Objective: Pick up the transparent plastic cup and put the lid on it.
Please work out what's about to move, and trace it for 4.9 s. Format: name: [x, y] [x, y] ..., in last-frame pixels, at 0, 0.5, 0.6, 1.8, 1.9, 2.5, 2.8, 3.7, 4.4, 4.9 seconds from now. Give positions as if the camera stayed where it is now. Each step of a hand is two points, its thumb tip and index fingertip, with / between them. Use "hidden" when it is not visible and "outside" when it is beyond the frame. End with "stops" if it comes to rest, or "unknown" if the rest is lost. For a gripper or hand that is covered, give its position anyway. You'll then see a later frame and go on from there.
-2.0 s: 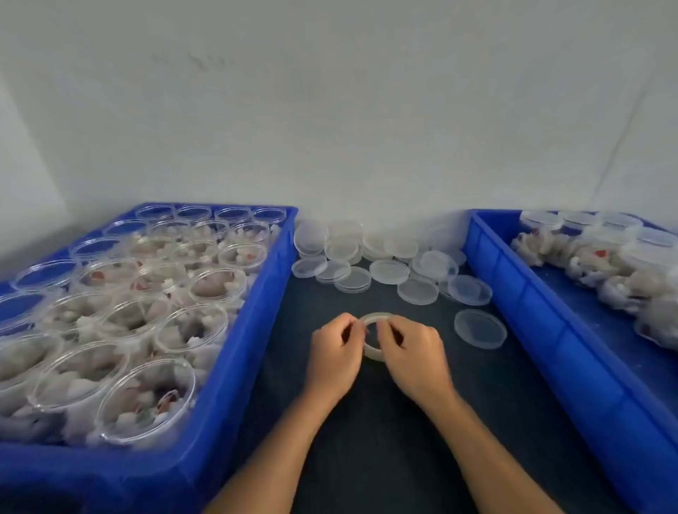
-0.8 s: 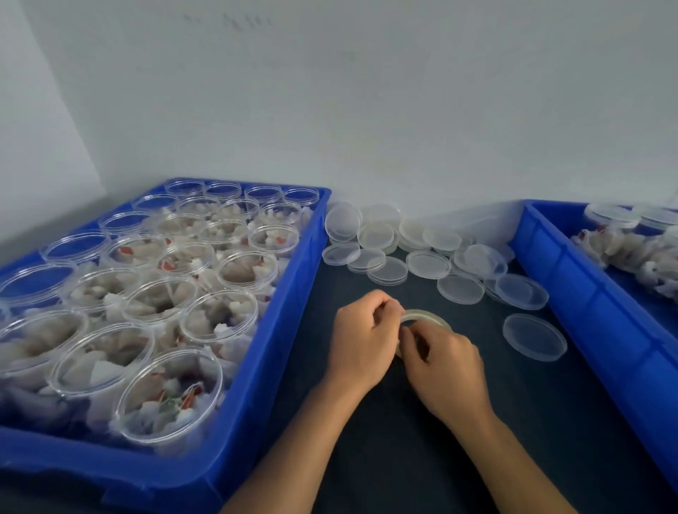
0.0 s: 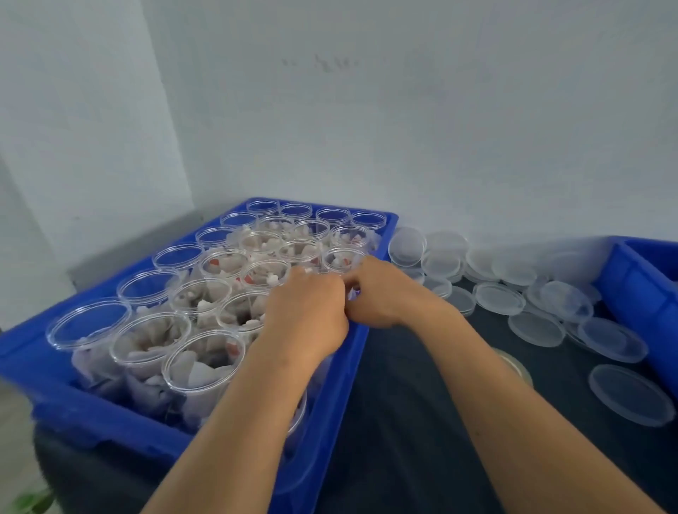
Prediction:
transparent plastic cup of tea bags: [338, 280] [350, 249] [366, 227] [439, 305] [438, 304] [435, 302] [434, 301] [446, 303] [454, 311] [457, 314]
translucent round plastic lid: [499, 299] [499, 299] [499, 299] [499, 299] [499, 299] [489, 293] [481, 298] [461, 281] [469, 290] [470, 292]
left hand: [334, 300]/[335, 294] [338, 241]/[351, 225] [357, 225]/[374, 210] [463, 312]/[420, 269] [459, 311]/[421, 271] [453, 308]/[414, 269] [453, 306]/[413, 268] [475, 315]/[434, 267] [482, 327]/[444, 272] [485, 330]/[454, 281]
right hand: [349, 304]/[348, 317] [357, 240]/[354, 239] [386, 222]/[381, 219] [485, 298]/[487, 267] [475, 310]/[480, 279] [453, 315]/[460, 305] [450, 312]/[461, 297] [465, 299]/[451, 266] [463, 277]/[458, 282] [454, 274]/[462, 284]

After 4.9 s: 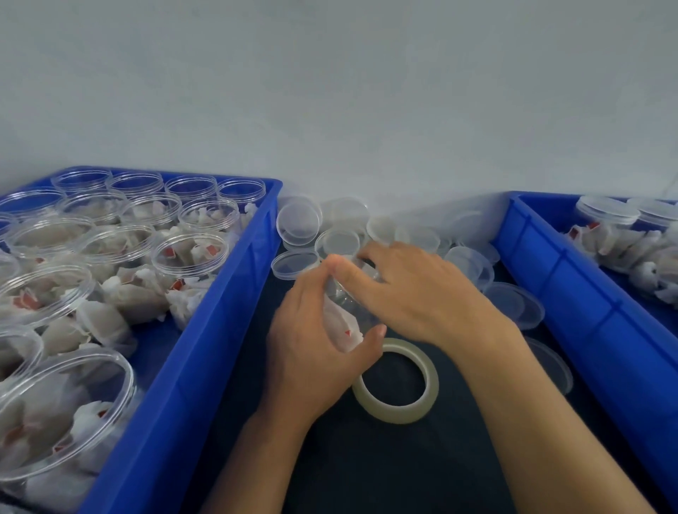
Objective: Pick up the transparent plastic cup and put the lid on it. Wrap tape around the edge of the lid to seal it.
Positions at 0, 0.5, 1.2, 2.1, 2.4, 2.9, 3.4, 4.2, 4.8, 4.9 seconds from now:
roll of clear tape: [395, 379] [395, 379] [395, 379] [409, 355] [415, 323] [409, 313] [417, 318] [409, 340] [430, 328] [433, 328]
transparent plastic cup of tea bags: [344, 313] [359, 319] [359, 318] [342, 310] [344, 307] [344, 307] [344, 307] [344, 307] [350, 319] [351, 321]
translucent round plastic lid: [358, 282] [378, 287] [369, 286] [343, 278] [345, 278] [345, 278] [345, 278] [345, 278] [362, 283] [368, 288]
left hand: [380, 329]/[340, 268] [392, 340]/[355, 269] [393, 345]/[351, 267] [370, 312]/[302, 257] [395, 322]/[393, 307] [393, 310]/[389, 297] [385, 318]/[384, 322] [366, 317]/[362, 313] [371, 327]/[326, 244] [374, 331]/[337, 247]
right hand: [330, 262]/[351, 269] [351, 269]/[393, 300] [345, 282]/[367, 281] [383, 375]/[409, 376] [400, 318]/[410, 330] [407, 326]/[420, 334] [400, 326]/[418, 323] [395, 330]/[385, 335] [402, 316]/[406, 324] [407, 315]/[409, 323]

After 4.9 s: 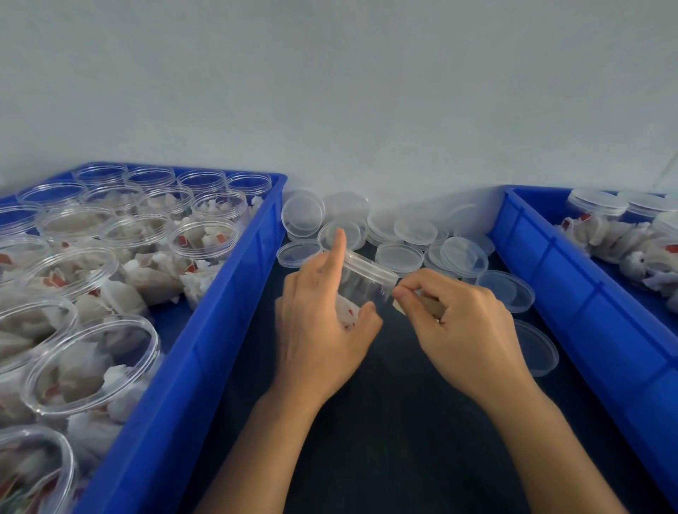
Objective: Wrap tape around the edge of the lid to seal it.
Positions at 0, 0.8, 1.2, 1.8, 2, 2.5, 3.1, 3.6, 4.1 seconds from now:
transparent plastic cup of tea bags: [351, 298] [355, 302] [351, 302] [347, 302] [346, 304] [350, 306] [355, 321] [361, 329] [360, 324]
left hand: [371, 306]/[337, 230] [393, 299]/[353, 238] [382, 287]/[348, 239] [372, 292]/[342, 251] [372, 292]/[342, 254] [379, 286]/[345, 253] [358, 277]/[347, 257] [361, 280]/[356, 261] [358, 273]/[340, 267]
right hand: [401, 291]/[403, 299] [399, 293]/[399, 300] [393, 290]/[402, 301] [394, 288]/[400, 299] [393, 288]/[398, 298] [389, 289]/[400, 298] [417, 287]/[405, 294] [416, 286]/[396, 269] [409, 291]/[395, 275]

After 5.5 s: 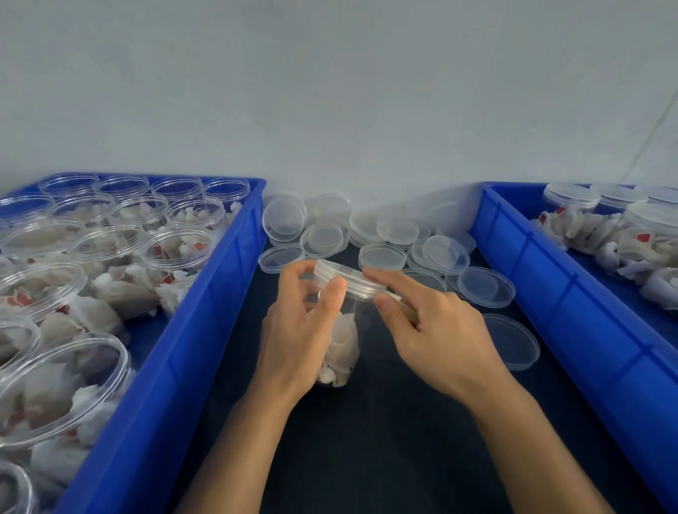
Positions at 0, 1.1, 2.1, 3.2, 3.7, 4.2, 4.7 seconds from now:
roll of clear tape: [408, 308] [409, 306] [404, 313] [393, 315] [403, 309] [403, 314] [398, 308]
transparent plastic cup of tea bags: [337, 327] [340, 332] [328, 327] [324, 326] [331, 340] [332, 348] [328, 344]
translucent round plastic lid: [349, 279] [350, 281] [344, 282] [338, 284] [340, 286] [345, 291] [336, 289]
left hand: [339, 281]/[327, 266] [333, 279]/[338, 286] [336, 279]/[321, 269] [370, 290]/[330, 275] [333, 274]/[326, 279] [327, 276]/[334, 293] [350, 290]/[311, 252]
right hand: [383, 296]/[363, 265] [384, 293]/[370, 271] [390, 298]/[368, 277] [376, 297]/[358, 288] [386, 299]/[363, 276] [379, 298]/[367, 291] [381, 302]/[361, 281]

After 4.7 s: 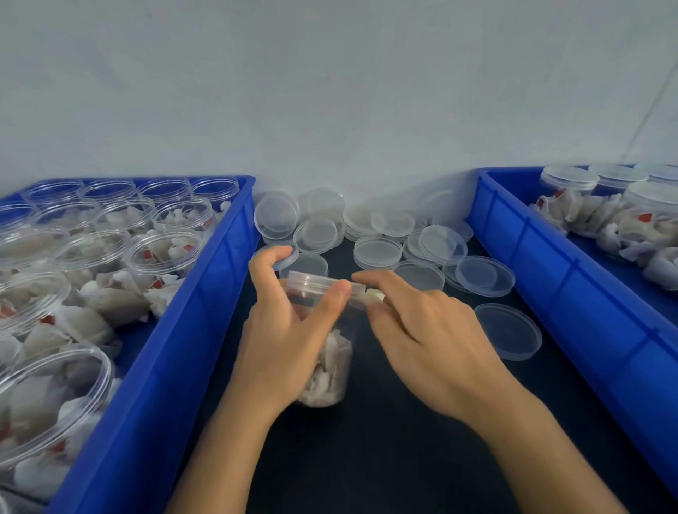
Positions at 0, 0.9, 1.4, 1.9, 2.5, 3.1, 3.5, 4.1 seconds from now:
roll of clear tape: [392, 303] [396, 311] [395, 312] [403, 311] [401, 307] [406, 310] [401, 310] [463, 276]
transparent plastic cup of tea bags: [320, 344] [323, 351] [323, 348] [325, 353] [328, 344] [326, 344] [323, 340] [308, 324]
translucent round plastic lid: [326, 287] [329, 290] [329, 288] [335, 293] [337, 287] [336, 287] [328, 284] [305, 266]
left hand: [340, 287]/[299, 250] [326, 288]/[321, 266] [331, 286]/[327, 262] [304, 284]/[328, 277] [361, 305]/[335, 276] [366, 297]/[332, 275] [368, 292]/[321, 279] [345, 273]/[294, 262]
right hand: [373, 299]/[352, 277] [370, 297]/[347, 276] [394, 297]/[363, 277] [376, 292]/[360, 284] [367, 300]/[378, 303] [373, 302]/[374, 313] [368, 292]/[375, 306] [438, 249]/[446, 279]

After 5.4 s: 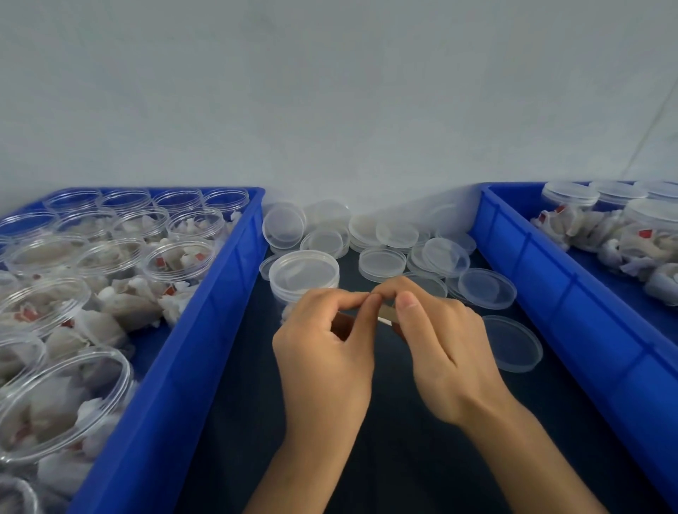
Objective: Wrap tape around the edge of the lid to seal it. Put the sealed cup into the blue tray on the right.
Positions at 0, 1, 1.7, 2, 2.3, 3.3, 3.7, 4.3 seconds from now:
roll of clear tape: [390, 317] [403, 317] [395, 321] [392, 331] [391, 340] [388, 349] stops
transparent plastic cup of tea bags: [305, 300] [305, 300] [305, 300] [305, 300] [307, 304] [319, 311] [321, 295] [527, 150]
translucent round plastic lid: [304, 272] [304, 272] [304, 272] [304, 272] [305, 274] [314, 277] [314, 261] [526, 110]
left hand: [376, 296]/[370, 298] [377, 300]/[380, 307] [367, 312]/[366, 302] [316, 295]/[305, 280] [323, 302]/[308, 269] [332, 309]/[299, 254] [341, 305]/[301, 238] [529, 152]/[516, 123]
right hand: [411, 289]/[372, 312] [406, 302]/[393, 273] [395, 308]/[380, 281] [371, 329]/[362, 297] [355, 353]/[346, 335] [295, 309]/[314, 245] [305, 305]/[321, 241] [500, 133]/[531, 82]

